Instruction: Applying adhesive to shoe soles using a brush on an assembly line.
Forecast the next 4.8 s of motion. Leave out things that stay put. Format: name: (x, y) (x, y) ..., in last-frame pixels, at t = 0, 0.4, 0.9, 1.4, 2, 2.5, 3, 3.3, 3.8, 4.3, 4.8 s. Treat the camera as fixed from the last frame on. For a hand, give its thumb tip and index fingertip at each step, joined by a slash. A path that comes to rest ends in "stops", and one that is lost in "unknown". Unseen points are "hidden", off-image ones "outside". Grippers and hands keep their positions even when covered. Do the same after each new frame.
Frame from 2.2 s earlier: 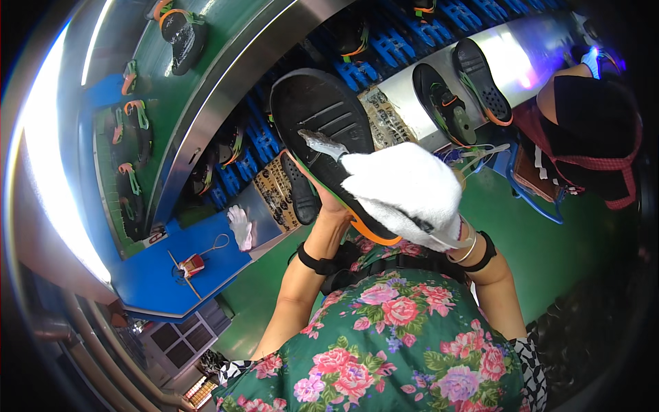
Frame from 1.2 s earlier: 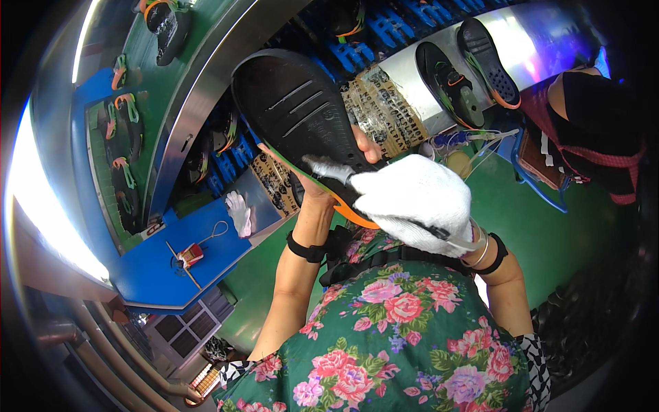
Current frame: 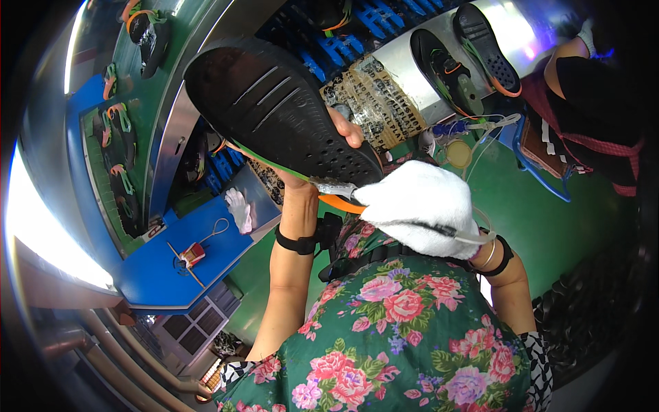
black shoe sole with orange and green trim: (283, 118) (284, 105) (284, 97) (278, 100) (278, 103) (290, 96) (290, 99) (286, 97) (289, 101) (291, 104) (294, 105)
glue brush with feed tube: (366, 199) (370, 196) (374, 193) (377, 194) (375, 204) (370, 204) (370, 203) (385, 196) (369, 209) (380, 205) (390, 201)
left hand: (258, 143)/(335, 126) (261, 133)/(339, 120) (266, 126)/(336, 115) (240, 151)/(327, 109) (263, 121)/(328, 105) (253, 124)/(343, 99) (261, 116)/(341, 100) (230, 132)/(331, 96) (259, 145)/(346, 107) (255, 131)/(343, 106) (259, 140)/(346, 109)
right hand: (383, 221)/(371, 212) (389, 216)/(378, 202) (392, 215)/(382, 206) (397, 220)/(392, 213) (391, 230)/(379, 227) (386, 229)/(374, 226) (387, 229)/(376, 226) (402, 227)/(392, 221) (390, 238)/(375, 234) (394, 237)/(381, 227) (404, 231)/(393, 230)

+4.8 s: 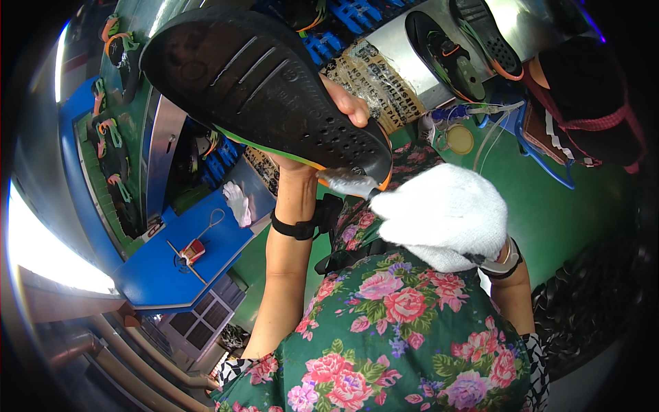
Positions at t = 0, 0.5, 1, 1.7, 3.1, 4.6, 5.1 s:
black shoe sole with orange and green trim: (270, 99) (270, 100) (273, 96) (310, 77) (399, 106) (375, 84) (372, 76)
glue brush with feed tube: (381, 199) (387, 199) (379, 208) (389, 195) (392, 201) (432, 103) (390, 89)
left hand: (234, 140)/(329, 99) (269, 126)/(337, 111) (219, 128)/(323, 92) (230, 100)/(347, 68) (370, 55)/(411, 105) (320, 88)/(412, 62) (356, 106)/(405, 102)
right hand: (398, 231)/(384, 232) (399, 226)/(384, 220) (399, 231)/(383, 231) (403, 215)/(395, 206) (409, 214)/(391, 212) (447, 137)/(437, 109) (410, 138)/(391, 104)

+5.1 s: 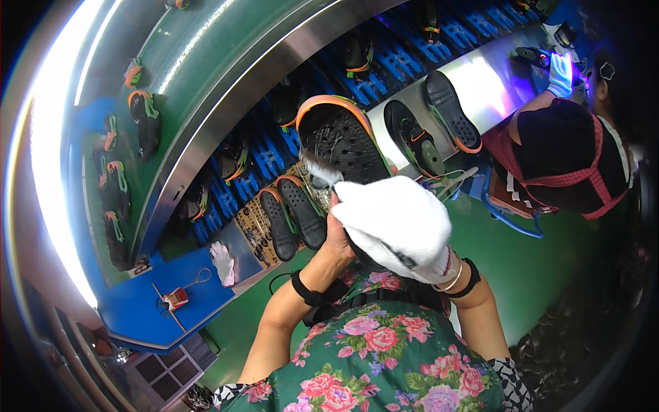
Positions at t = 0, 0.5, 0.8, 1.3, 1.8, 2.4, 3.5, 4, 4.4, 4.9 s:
black shoe sole with orange and green trim: (348, 165) (334, 166) (321, 160) (311, 150) (301, 152) (316, 148) (381, 179) (380, 183) (369, 167) (362, 178)
glue brush with feed tube: (348, 194) (368, 183) (364, 187) (347, 228) (367, 216) (377, 240) (363, 262) (362, 246) (361, 240) (406, 128)
left hand: (333, 190)/(373, 187) (304, 172)/(366, 150) (293, 166)/(358, 138) (282, 161)/(345, 131) (272, 161)/(331, 124) (272, 163)/(356, 141) (328, 169)/(357, 174) (336, 169)/(360, 176) (320, 159)/(357, 163) (325, 170)/(369, 166)
right hand: (361, 225)/(346, 206) (373, 221)/(361, 199) (370, 221)/(360, 208) (358, 246)/(346, 236) (374, 240)/(367, 234) (377, 253)/(371, 242) (377, 279)/(359, 277) (375, 277)/(359, 269) (371, 261)/(360, 252) (409, 145)/(400, 129)

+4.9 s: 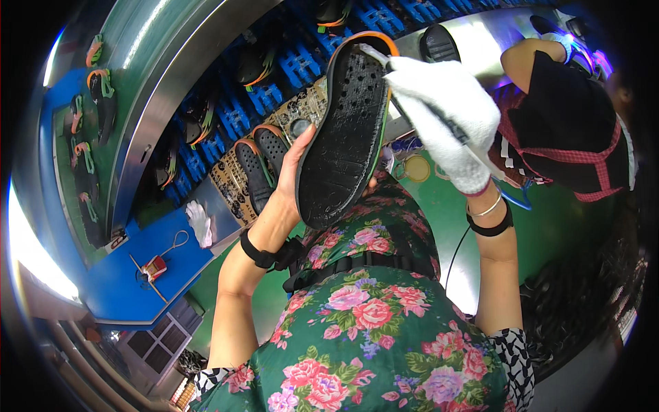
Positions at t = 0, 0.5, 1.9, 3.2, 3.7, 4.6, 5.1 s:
black shoe sole with orange and green trim: (345, 132) (302, 91) (231, 141) (273, 179) (266, 192) (280, 188) (293, 196)
glue brush with feed tube: (404, 77) (340, 198) (358, 161) (374, 164) (375, 170) (385, 141) (387, 132)
left hand: (303, 121)/(354, 118) (256, 94)/(329, 81) (188, 171)/(281, 130) (262, 271)/(277, 144) (277, 289)/(263, 151) (252, 221)/(279, 141) (263, 228)/(302, 152)
right hand: (406, 97)/(398, 77) (346, 221)/(336, 210) (365, 160)/(361, 148) (366, 168)/(361, 156) (384, 171)/(380, 158) (408, 172)/(400, 168) (424, 190)/(398, 167)

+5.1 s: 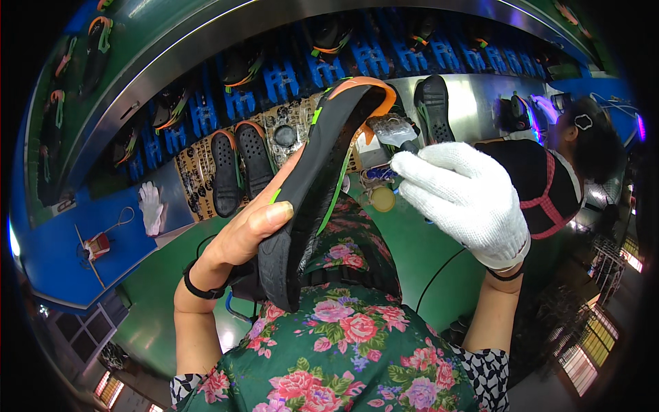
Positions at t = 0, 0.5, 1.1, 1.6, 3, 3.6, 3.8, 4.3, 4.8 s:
black shoe sole with orange and green trim: (317, 185) (314, 180) (318, 182) (255, 159) outside stops
glue brush with feed tube: (412, 150) (406, 164) (406, 161) (398, 201) (337, 183) (348, 180) (345, 177) (358, 186) (386, 160)
black shoe sole with orange and green trim: hidden hidden hidden hidden hidden hidden outside (213, 28) (292, 127)
left hand: (283, 211)/(313, 151) (293, 208)/(308, 137) (291, 207)/(307, 145) (189, 160)/(268, 148) outside outside unknown
right hand: (429, 206)/(418, 180) (424, 221)/(416, 204) (422, 214)/(413, 195) (409, 241)/(402, 234) (321, 187)/(319, 172) (335, 177)/(335, 168) (330, 176)/(329, 167) (348, 188)/(348, 172) (386, 181)/(403, 176)

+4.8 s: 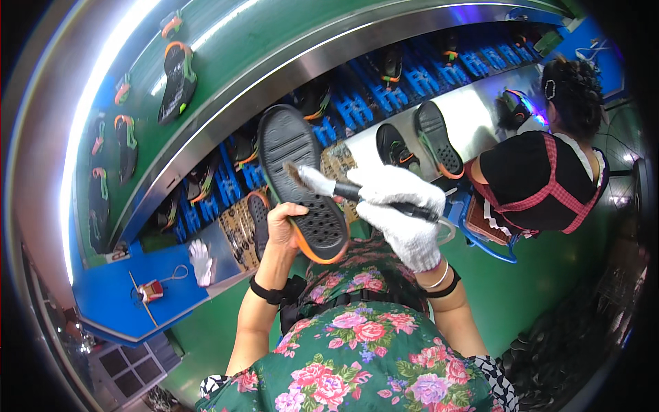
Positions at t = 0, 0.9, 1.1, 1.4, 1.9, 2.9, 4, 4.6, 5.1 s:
glue brush with feed tube: (355, 194) (327, 158) (321, 174) (324, 170) (309, 201) (323, 216) (348, 205) (347, 214) (355, 214)
black shoe sole with orange and green trim: (302, 183) (320, 201) (327, 199) (323, 204) (306, 188) (302, 178) (294, 167) (301, 159) (302, 160)
left hand: (296, 209)/(318, 187) (272, 201)/(314, 174) (282, 199)/(328, 180) (273, 206)/(320, 182) (271, 210)/(327, 190) (323, 189)/(350, 204) (280, 172)/(329, 168) (271, 167)/(329, 164) (264, 167)/(328, 162)
right hand: (361, 210)/(368, 202) (340, 187)/(327, 168) (331, 218)/(314, 193) (338, 216)/(318, 188) (329, 231)/(312, 214) (338, 240)/(327, 227) (359, 228)/(351, 218) (362, 233)/(355, 221) (367, 234)/(367, 222)

